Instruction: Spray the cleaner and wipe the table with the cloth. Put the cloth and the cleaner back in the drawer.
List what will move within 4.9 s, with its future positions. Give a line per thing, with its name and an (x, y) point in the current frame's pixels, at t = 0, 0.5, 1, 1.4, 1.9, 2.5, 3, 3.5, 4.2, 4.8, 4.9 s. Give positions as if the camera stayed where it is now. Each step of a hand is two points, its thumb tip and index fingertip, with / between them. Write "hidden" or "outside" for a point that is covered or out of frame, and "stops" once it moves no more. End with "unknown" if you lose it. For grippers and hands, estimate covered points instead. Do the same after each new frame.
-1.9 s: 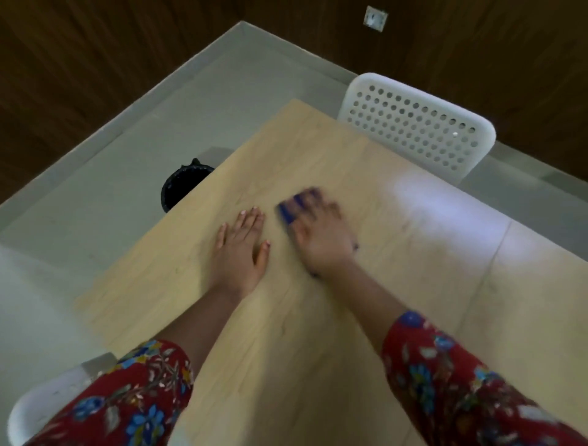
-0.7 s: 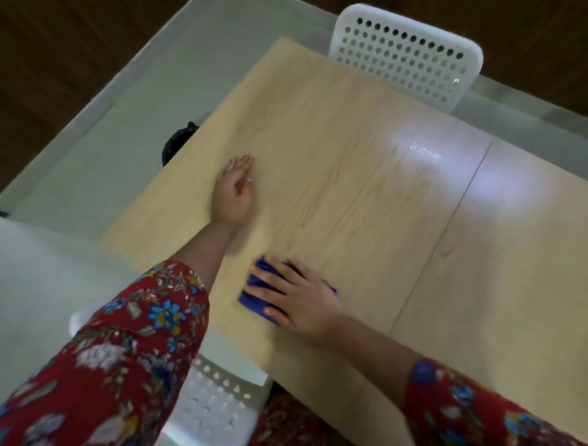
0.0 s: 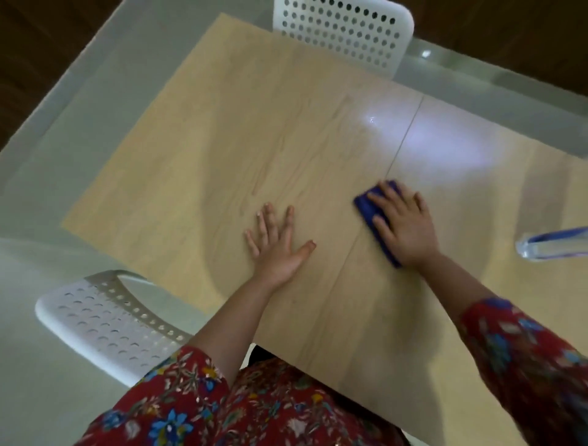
blue folded cloth: (386, 221) (467, 199) (361, 238) (366, 315) (353, 324) (335, 397) (308, 405) (294, 375) outside (331, 442) outside
white drawer with metal handle: hidden hidden hidden hidden outside outside outside (415, 428) outside stops
left hand: (311, 241)/(285, 203) (327, 271)/(289, 204) (328, 271)/(291, 205) (283, 296)/(277, 270) (241, 331)/(246, 308) (288, 373)/(307, 377) (314, 431)/(311, 423) (294, 404)/(287, 355) outside/(334, 426) outside/(325, 429) (318, 445)/(335, 423)
right hand: (374, 216)/(370, 193) (463, 191)/(478, 178) (352, 244)/(349, 218) (337, 336)/(359, 297) (338, 366)/(350, 316) (346, 432)/(334, 415) outside/(388, 431) (377, 428)/(382, 418) outside outside outside

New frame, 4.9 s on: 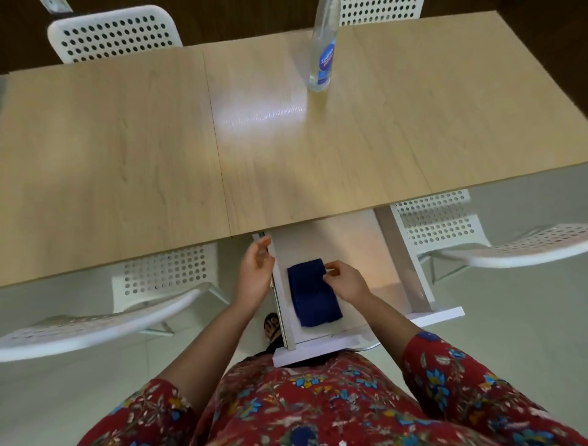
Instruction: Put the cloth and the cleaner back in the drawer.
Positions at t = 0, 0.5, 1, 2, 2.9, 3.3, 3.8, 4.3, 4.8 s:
clear spray bottle with blue nozzle: (324, 37) (324, 37) (327, 24) (339, 246) (359, 261) (375, 270) (375, 270) (375, 270) hidden
white drawer with metal handle: (369, 337) (369, 337) (369, 337) (369, 337) (369, 337) (369, 337) (360, 315) (341, 237) (327, 226)
left hand: (270, 256)/(270, 236) (262, 154)/(250, 131) (262, 147)/(248, 123) (255, 248)/(254, 226) (261, 246)/(250, 213) (264, 248)/(251, 216) (266, 246)/(251, 216) (262, 238)/(253, 220) (254, 238)/(252, 222)
right hand: (325, 275)/(325, 266) (311, 128)/(310, 123) (300, 53)/(339, 24) (342, 283)/(336, 234) (340, 272)/(372, 245) (378, 337)/(369, 349) (363, 330)/(354, 328) (343, 252)/(332, 254) (335, 254)/(323, 247)

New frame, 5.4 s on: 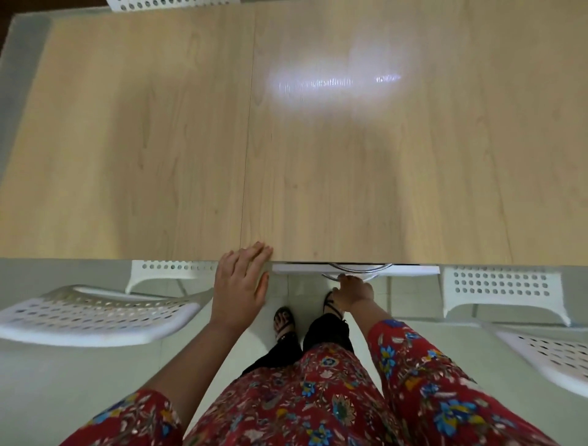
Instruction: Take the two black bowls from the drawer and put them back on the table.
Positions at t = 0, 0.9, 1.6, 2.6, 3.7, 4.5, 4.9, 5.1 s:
white drawer with metal handle: (354, 272) (354, 351) (354, 351) (357, 352) (350, 273) (345, 279) hidden hidden
black square bowl with pale rim: hidden (349, 290) (362, 284) (356, 214) (356, 214) (355, 219) (325, 164) (310, 154)
black rounded square bowl: hidden (348, 294) (356, 284) (355, 220) (355, 220) (353, 225) (323, 177) (309, 167)
left hand: (262, 273)/(266, 248) (260, 276)/(264, 246) (257, 281)/(266, 248) (268, 273)/(265, 246) (267, 271)/(266, 246) (306, 230)/(311, 222) (287, 171)/(302, 173) (278, 167)/(292, 165)
right hand: (335, 289)/(341, 277) (367, 303)/(374, 297) (395, 301)/(384, 300) (350, 373)/(347, 358) (343, 293)/(345, 271) (378, 239)/(396, 214) (361, 175)/(359, 144) (350, 159)/(340, 126)

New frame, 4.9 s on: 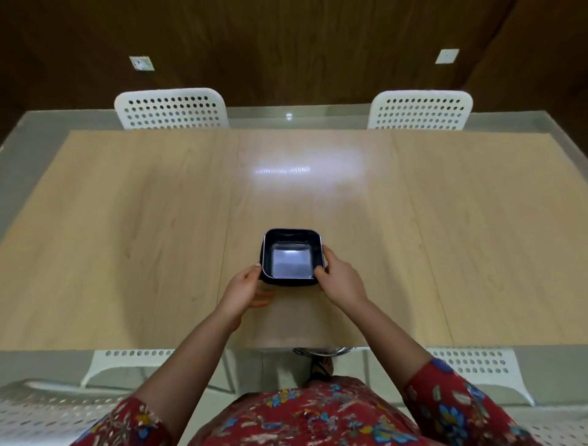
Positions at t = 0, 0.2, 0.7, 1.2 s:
black square bowl with pale rim: (292, 255) (280, 246) (361, 215) (363, 208)
black rounded square bowl: (291, 265) (279, 255) (284, 243) (266, 213)
left hand: (258, 263)/(272, 265) (251, 260)/(264, 257) (255, 248)/(257, 239) (242, 222)/(242, 214)
right hand: (321, 267)/(318, 241) (311, 253)/(303, 227) (388, 225)/(387, 206) (388, 216)/(389, 200)

